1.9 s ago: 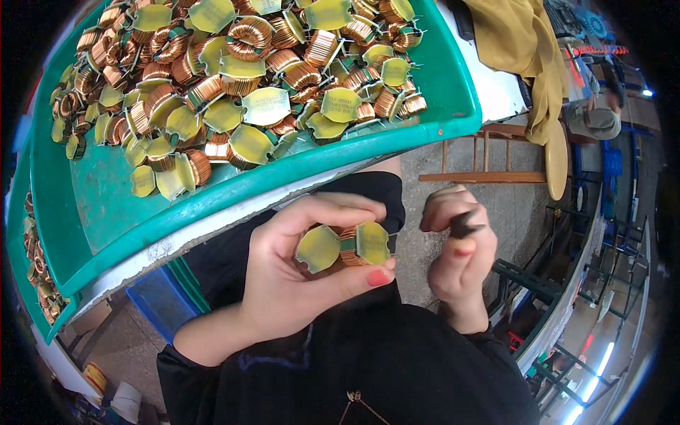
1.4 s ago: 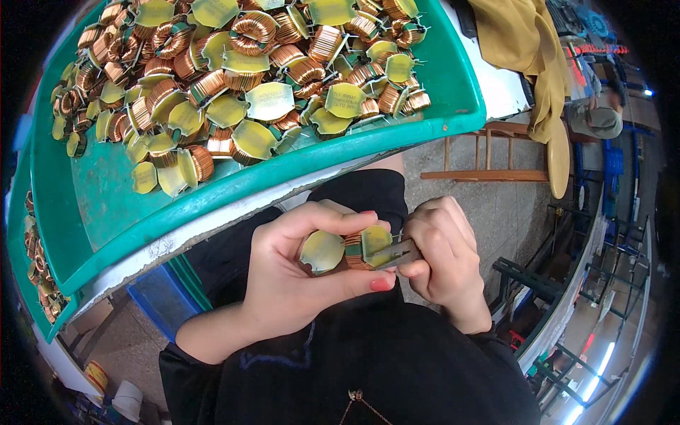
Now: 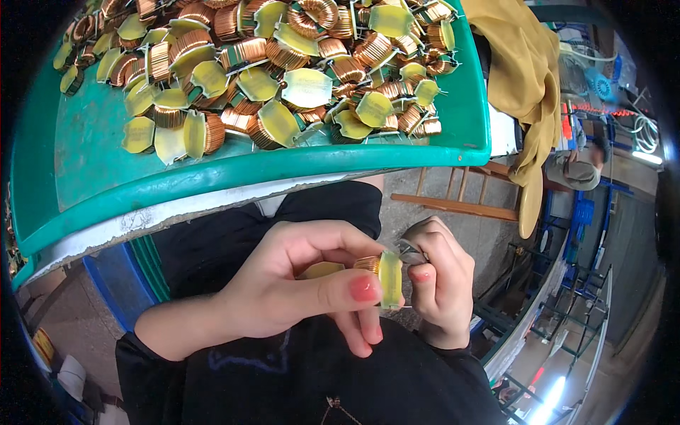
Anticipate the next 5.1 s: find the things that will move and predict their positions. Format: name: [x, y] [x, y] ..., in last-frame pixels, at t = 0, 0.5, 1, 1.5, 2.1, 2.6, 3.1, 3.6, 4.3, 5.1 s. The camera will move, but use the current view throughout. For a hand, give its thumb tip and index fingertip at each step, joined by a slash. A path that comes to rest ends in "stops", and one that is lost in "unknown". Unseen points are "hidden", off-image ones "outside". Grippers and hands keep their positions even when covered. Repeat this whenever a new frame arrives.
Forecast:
green-handled pliers: [414, 253] [414, 255] [412, 250] [423, 246] [437, 241] [417, 236] [422, 234] [419, 232] [419, 283] [431, 308]
copper coil inductor with yellow base: [382, 279] [382, 273] [379, 267] [381, 263] [383, 250] [380, 250] [389, 254] [386, 247] [386, 264] [394, 289]
copper coil inductor with yellow base: [322, 272] [322, 261] [318, 257] [327, 273] [327, 256] [328, 254] [333, 255] [331, 249] [327, 264] [326, 292]
left hand: [375, 284]/[386, 266] [376, 269]/[383, 265] [378, 270]/[384, 252] [374, 301]/[383, 232] [391, 294]/[381, 230] [378, 294]/[367, 243] [382, 295]/[371, 242] [382, 294]/[368, 237] [383, 306]/[368, 254] [392, 317]/[375, 281]

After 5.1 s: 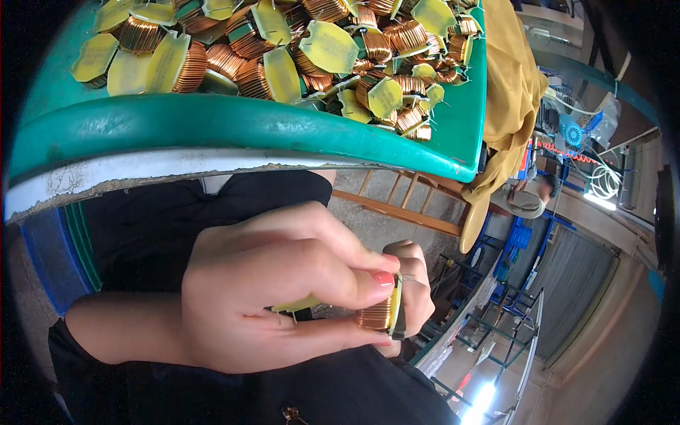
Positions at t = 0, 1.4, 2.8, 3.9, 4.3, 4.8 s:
green-handled pliers: [399, 321] [394, 226] hidden [298, 237] [345, 259] [334, 246]
copper coil inductor with yellow base: [380, 305] [391, 279] hidden hidden hidden hidden
copper coil inductor with yellow base: [296, 304] [338, 273] hidden hidden hidden hidden
left hand: [369, 333]/[369, 298] [381, 300]/[384, 268] unknown
right hand: [366, 315]/[366, 279] [361, 234]/[367, 234] [440, 190]/[388, 189] [283, 252]/[299, 218] [324, 279]/[325, 238] [322, 273]/[319, 238]

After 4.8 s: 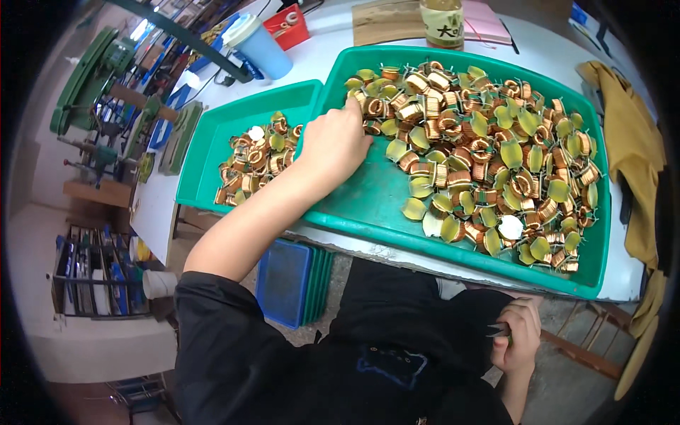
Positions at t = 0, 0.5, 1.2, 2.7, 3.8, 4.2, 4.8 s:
green-handled pliers: [503, 330] [527, 330] [506, 344] [517, 327] [503, 323] [505, 329] [509, 332]
copper coil inductor with yellow base: [365, 156] [381, 198] [467, 312] [477, 319] [481, 318] [479, 324] [485, 317]
left hand: [358, 146]/[343, 122] [380, 205]/[365, 171] [458, 342]/[467, 284] [464, 327]/[486, 303] [472, 328]/[492, 308] [470, 343]/[487, 299] [472, 340]/[491, 294]
right hand: [489, 341]/[497, 326] [525, 350]/[499, 344] [490, 347]/[500, 329] [501, 332]/[513, 316] [485, 328]/[505, 317] [486, 328]/[505, 321] [492, 336]/[506, 324]

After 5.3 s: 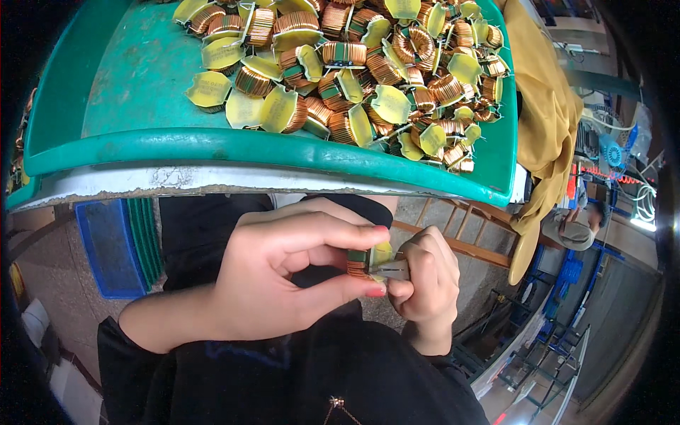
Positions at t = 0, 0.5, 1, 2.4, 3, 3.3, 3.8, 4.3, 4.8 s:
green-handled pliers: [399, 270] [485, 274] [412, 254] [444, 253] [422, 250] [438, 252] [419, 248] [425, 270] [410, 277]
copper coil inductor with yellow base: [370, 261] [374, 258] [381, 267] [393, 262] [385, 269] [391, 270] [386, 262] [384, 248] [379, 255]
left hand: [357, 292]/[378, 238] [374, 294]/[383, 211] [376, 282]/[394, 244] [385, 302]/[386, 233] [385, 310]/[380, 260] [386, 307]/[383, 260] [384, 300]/[377, 256] [382, 304]/[374, 231] [372, 304]/[366, 242]
right hand: [373, 281]/[394, 255] [435, 280]/[424, 258] [394, 265]/[400, 244] [418, 258]/[414, 242] [397, 259]/[411, 240] [406, 256]/[411, 237] [397, 253]/[408, 236] [416, 279]/[407, 253] [393, 286]/[391, 256]

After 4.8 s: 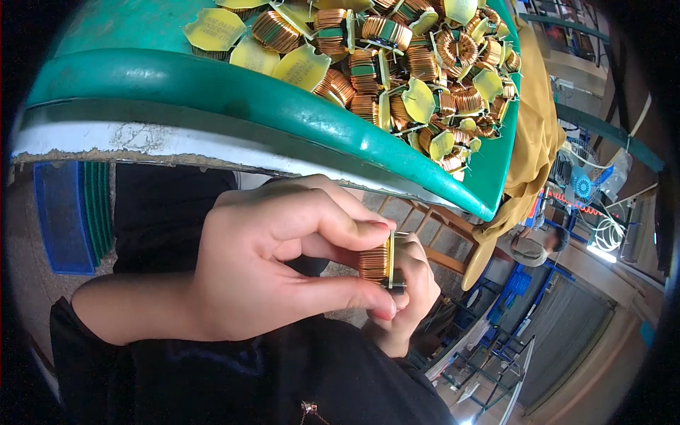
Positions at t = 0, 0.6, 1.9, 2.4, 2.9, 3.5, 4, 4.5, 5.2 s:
green-handled pliers: [397, 283] [424, 288] [409, 252] [447, 268] [383, 244] [335, 222] [341, 226] [352, 245] [464, 283]
copper coil inductor with yellow base: [377, 260] [385, 269] [391, 270] [365, 322] hidden hidden hidden hidden [366, 306]
left hand: [361, 311]/[371, 247] [376, 311]/[379, 259] [388, 301]/[387, 261] [386, 398]/[448, 227] outside outside outside unknown
right hand: [382, 292]/[375, 258] [403, 300]/[390, 263] [386, 270]/[387, 245] [455, 284]/[415, 259] [378, 255]/[373, 237] [338, 237]/[350, 223] [343, 240]/[353, 223] [354, 255]/[357, 240] [472, 296]/[445, 281]

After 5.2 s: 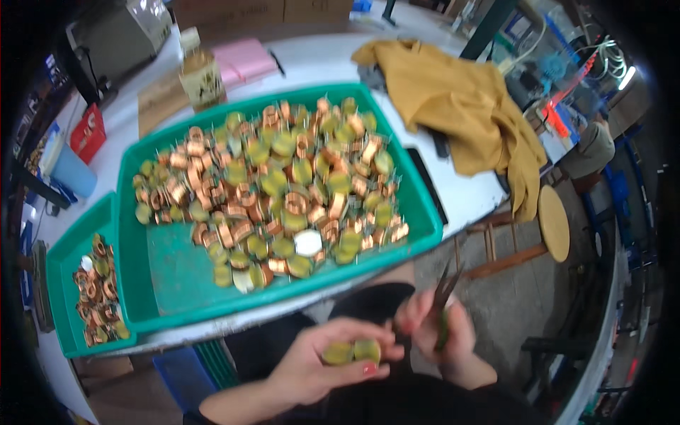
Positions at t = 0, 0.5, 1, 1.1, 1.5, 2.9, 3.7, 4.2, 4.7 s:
green-handled pliers: [441, 303] [409, 328] [409, 321] [405, 323] [397, 325] [402, 307] [435, 302] [416, 324] [409, 323]
copper coil inductor with yellow base: [337, 353] [321, 347] [316, 342] [314, 341] [314, 341] [359, 328] [373, 335] [352, 337] [344, 335]
copper coil inductor with yellow base: [367, 352] [356, 332] [351, 326] [349, 323] [351, 335] [375, 315] [393, 328] [390, 333] [384, 333]
left hand: [373, 368]/[387, 336] [363, 353]/[360, 305] [359, 355]/[349, 309] [358, 354]/[346, 306] [355, 363]/[331, 321] [383, 327]/[361, 312] [388, 340]/[378, 308] [376, 337]/[390, 311] [373, 337]/[387, 317]
right hand: [457, 306]/[422, 312] [418, 338]/[391, 316] [396, 337]/[397, 316] [396, 336]/[398, 318] [391, 339]/[397, 321] [410, 314]/[421, 312] [434, 314]/[435, 306] [407, 333]/[414, 319] [397, 332]/[408, 317]

